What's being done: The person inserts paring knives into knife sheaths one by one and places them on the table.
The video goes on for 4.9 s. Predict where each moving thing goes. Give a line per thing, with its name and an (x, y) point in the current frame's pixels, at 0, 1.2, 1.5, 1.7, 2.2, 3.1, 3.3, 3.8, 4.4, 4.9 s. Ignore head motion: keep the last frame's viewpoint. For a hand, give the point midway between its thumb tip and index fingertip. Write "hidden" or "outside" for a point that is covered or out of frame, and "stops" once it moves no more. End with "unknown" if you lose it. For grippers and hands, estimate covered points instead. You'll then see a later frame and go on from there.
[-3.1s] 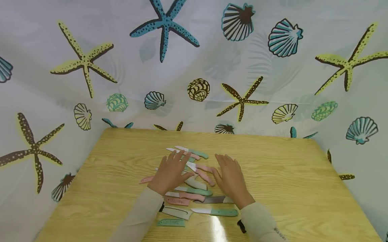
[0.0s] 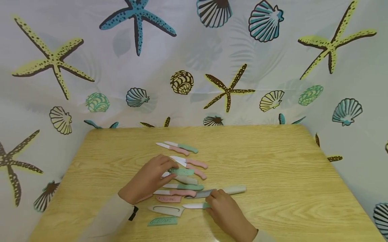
green-handled paring knife: (205, 206) (215, 188) (218, 186) (217, 186) (217, 186) (209, 191) (208, 192) (213, 183) (227, 163) (227, 165)
green knife sheath: (181, 172) (180, 173) (181, 174) (182, 175) (183, 176) (195, 186) (195, 188) (198, 174) (223, 151) (227, 153)
left hand: (179, 171) (176, 170) (177, 171) (178, 172) (179, 172) (190, 187) (190, 189) (188, 168) (177, 164) (167, 165)
right hand: (208, 202) (220, 189) (223, 187) (221, 188) (221, 187) (213, 190) (213, 192) (215, 183) (226, 166) (226, 164)

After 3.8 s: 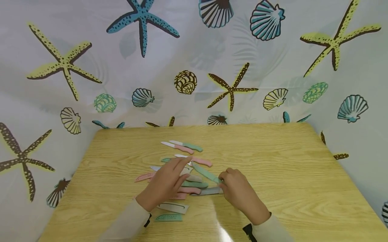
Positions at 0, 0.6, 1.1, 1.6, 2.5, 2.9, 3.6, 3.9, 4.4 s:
green-handled paring knife: (216, 180) (231, 161) stops
green knife sheath: (202, 171) (226, 148) (230, 151) stops
green knife sheath: (167, 160) (167, 160) (167, 160) (167, 160) (167, 160) (177, 158) (173, 156) (169, 149) (174, 147)
left hand: (192, 166) (182, 161) (171, 162) (171, 160) (173, 156) (173, 157) (166, 156) (165, 152) (169, 153)
right hand: (219, 180) (230, 164) (230, 162) (229, 162) (214, 180) (216, 186) (220, 183) (218, 173) (209, 152)

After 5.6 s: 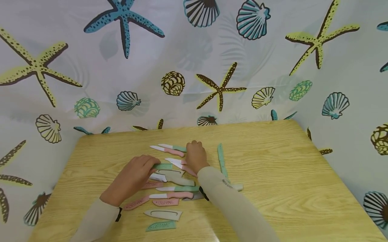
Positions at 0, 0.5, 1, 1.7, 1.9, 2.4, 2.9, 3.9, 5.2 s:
green-handled paring knife: (176, 147) (176, 148) (180, 148) (193, 151) (198, 163) (198, 176) (199, 178) (192, 185) (232, 162)
green knife sheath: (162, 167) (159, 168) (159, 168) (160, 166) (160, 166) (162, 168) (164, 168) (177, 179) (227, 150)
left hand: (160, 165) (158, 167) (158, 167) (158, 164) (158, 164) (161, 164) (160, 165) (174, 175) (144, 170)
right hand: (189, 152) (186, 155) (191, 155) (208, 159) (213, 171) (216, 183) (219, 182) (202, 188) (234, 170)

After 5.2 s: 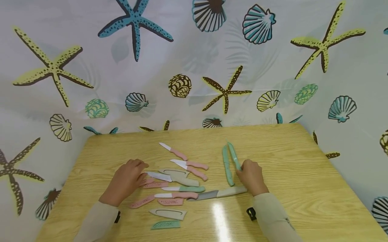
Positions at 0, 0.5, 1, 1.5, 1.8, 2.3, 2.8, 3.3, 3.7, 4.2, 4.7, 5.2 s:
pink-handled paring knife: (190, 169) (190, 169) (190, 169) (190, 169) (190, 169) (190, 169) (190, 169) (190, 168) (193, 170) (197, 166) (202, 174) (201, 180)
pink knife sheath: (146, 181) (146, 181) (146, 181) (146, 181) (146, 181) (147, 172) (156, 170) (157, 171) (157, 172) (159, 172) (161, 172) (165, 173)
left hand: (151, 169) (151, 170) (150, 172) (147, 181) (147, 180) (149, 170) (158, 168) (158, 170) (157, 171) (161, 170) (161, 171) (165, 172)
right hand: (239, 171) (238, 171) (237, 161) (229, 168) (228, 170) (219, 168) (201, 172) (201, 171) (205, 171) (210, 171) (215, 178) (214, 183)

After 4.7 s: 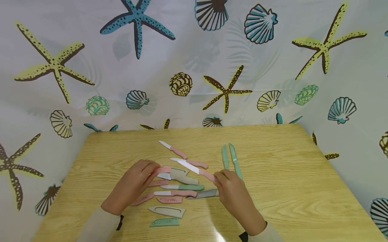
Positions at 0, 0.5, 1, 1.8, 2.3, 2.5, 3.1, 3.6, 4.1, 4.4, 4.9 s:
pink-handled paring knife: (202, 172) (201, 178) (198, 182) (191, 183) (189, 187) (190, 186) (236, 158) (246, 161) stops
pink knife sheath: (161, 170) (165, 171) (167, 176) (177, 180) (176, 182) (177, 181) (227, 145) (241, 149) stops
left hand: (161, 169) (165, 170) (166, 172) (177, 177) (175, 179) (176, 175) (160, 174) (160, 176) (159, 180) (160, 180) (161, 177)
right hand: (214, 177) (214, 181) (211, 183) (204, 185) (201, 189) (204, 187) (241, 167) (248, 167) (246, 172) (247, 173) (247, 167)

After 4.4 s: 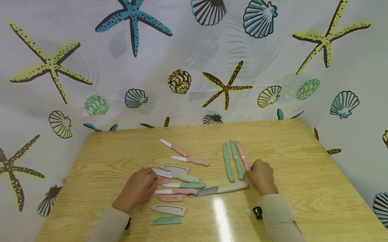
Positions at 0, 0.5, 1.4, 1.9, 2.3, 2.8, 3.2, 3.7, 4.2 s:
pink knife sheath: (161, 181) (161, 181) (161, 181) (160, 181) (161, 171) (167, 175) (168, 179) stops
left hand: (160, 178) (162, 175) (161, 178) (159, 178) (161, 170) (167, 173) (168, 177) stops
right hand: (248, 170) (248, 165) (238, 172) (237, 173) (223, 165) (204, 163) (199, 162) stops

